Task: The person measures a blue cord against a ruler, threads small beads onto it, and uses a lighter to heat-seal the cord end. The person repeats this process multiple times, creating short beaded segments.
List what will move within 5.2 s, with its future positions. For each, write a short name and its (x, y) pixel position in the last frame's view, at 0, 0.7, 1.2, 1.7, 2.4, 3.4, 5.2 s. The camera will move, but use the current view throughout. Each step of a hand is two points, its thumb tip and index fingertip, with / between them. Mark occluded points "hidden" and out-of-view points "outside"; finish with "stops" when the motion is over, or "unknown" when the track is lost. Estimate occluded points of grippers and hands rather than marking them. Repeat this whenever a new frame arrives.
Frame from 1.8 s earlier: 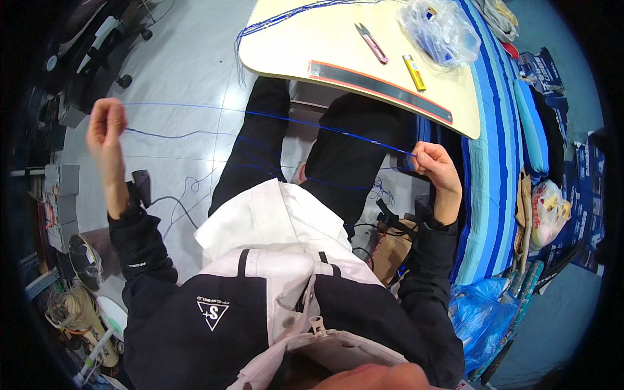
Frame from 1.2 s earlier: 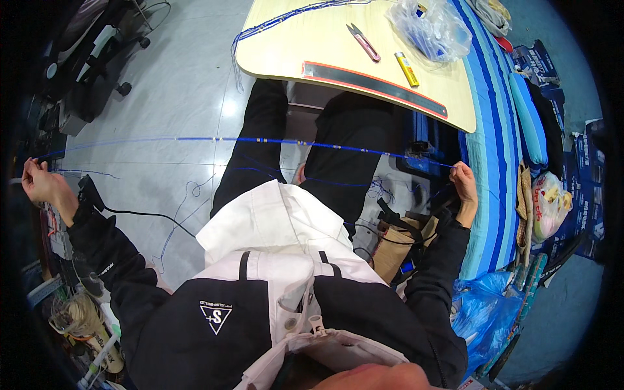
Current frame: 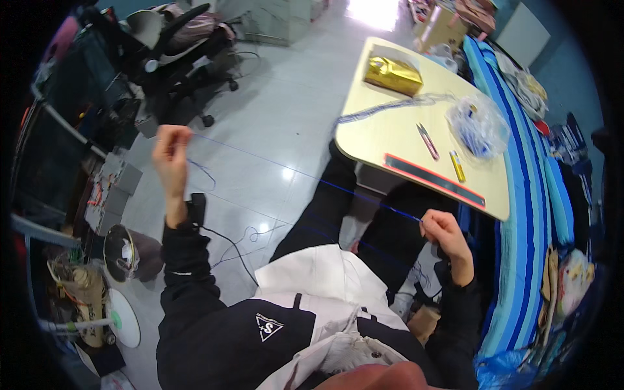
blue beaded cord: (336, 187) (384, 220) (365, 273) (378, 266) (303, 236) (371, 196) (390, 197)
right hand: (426, 217)/(425, 231) (542, 247)/(537, 254) (538, 255)/(534, 260) (528, 251)/(525, 252) (282, 198)/(276, 170) (420, 129)/(408, 138) (501, 241)/(498, 249)

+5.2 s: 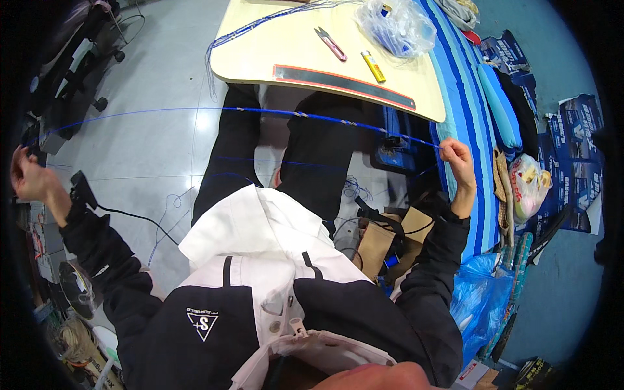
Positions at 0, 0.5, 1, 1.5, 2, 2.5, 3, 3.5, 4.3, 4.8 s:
blue beaded cord: (297, 115) (254, 165) (151, 182) (268, 143) (261, 153) (286, 130) (283, 116) (286, 104) (285, 116) (312, 93)
right hand: (444, 146)/(442, 155) (380, 172)/(383, 173) (171, 189)/(169, 168) outside (417, 39)/(415, 51) (412, 105)/(409, 103) (399, 103)/(399, 106) (371, 107)/(378, 98) (241, 170)/(233, 160) (279, 155)/(278, 142)

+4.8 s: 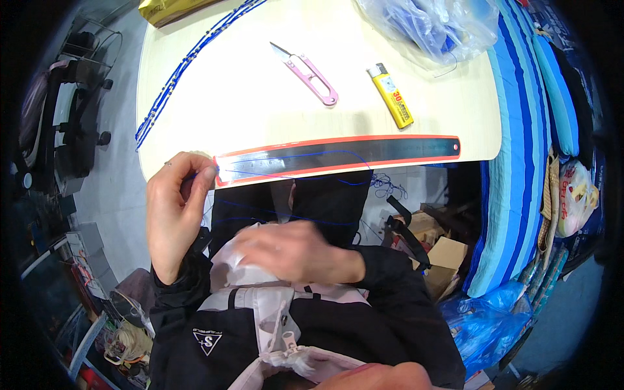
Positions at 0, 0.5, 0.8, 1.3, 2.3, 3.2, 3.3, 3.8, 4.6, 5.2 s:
blue beaded cord: (293, 158) (306, 177) (307, 169) (308, 167) (306, 159) (306, 159) (303, 158) (286, 156) (292, 159) (303, 157)
right hand: (260, 259)/(254, 249) (395, 180)/(397, 182) (392, 171)/(405, 166) (398, 163)/(409, 162) (394, 149)/(401, 148) (394, 154)/(400, 151) (398, 153)/(402, 151) (402, 150)/(408, 147) (404, 151)/(407, 149) (400, 153)/(406, 144)

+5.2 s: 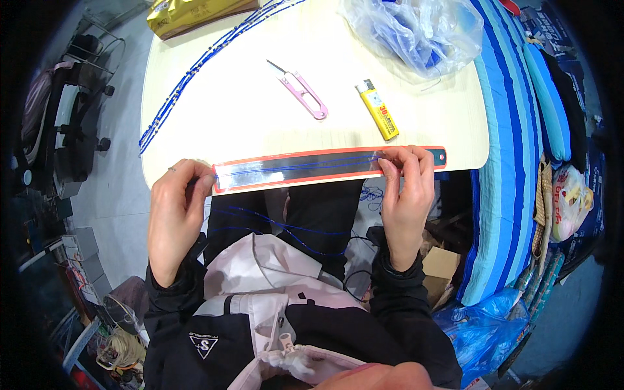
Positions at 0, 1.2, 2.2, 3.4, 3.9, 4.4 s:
blue beaded cord: (295, 168) (231, 272) (226, 258) (247, 286) (245, 283) (244, 289)
left hand: (206, 178)/(205, 178) (216, 265)/(215, 262) (220, 264)/(225, 260) (237, 294)/(246, 290) (238, 296)/(245, 293) (233, 298)/(240, 293)
right hand: (387, 163)/(393, 155) (246, 282)/(250, 281) (241, 268)/(242, 259) (261, 288)/(252, 285) (257, 285)/(248, 281) (268, 281)/(256, 280)

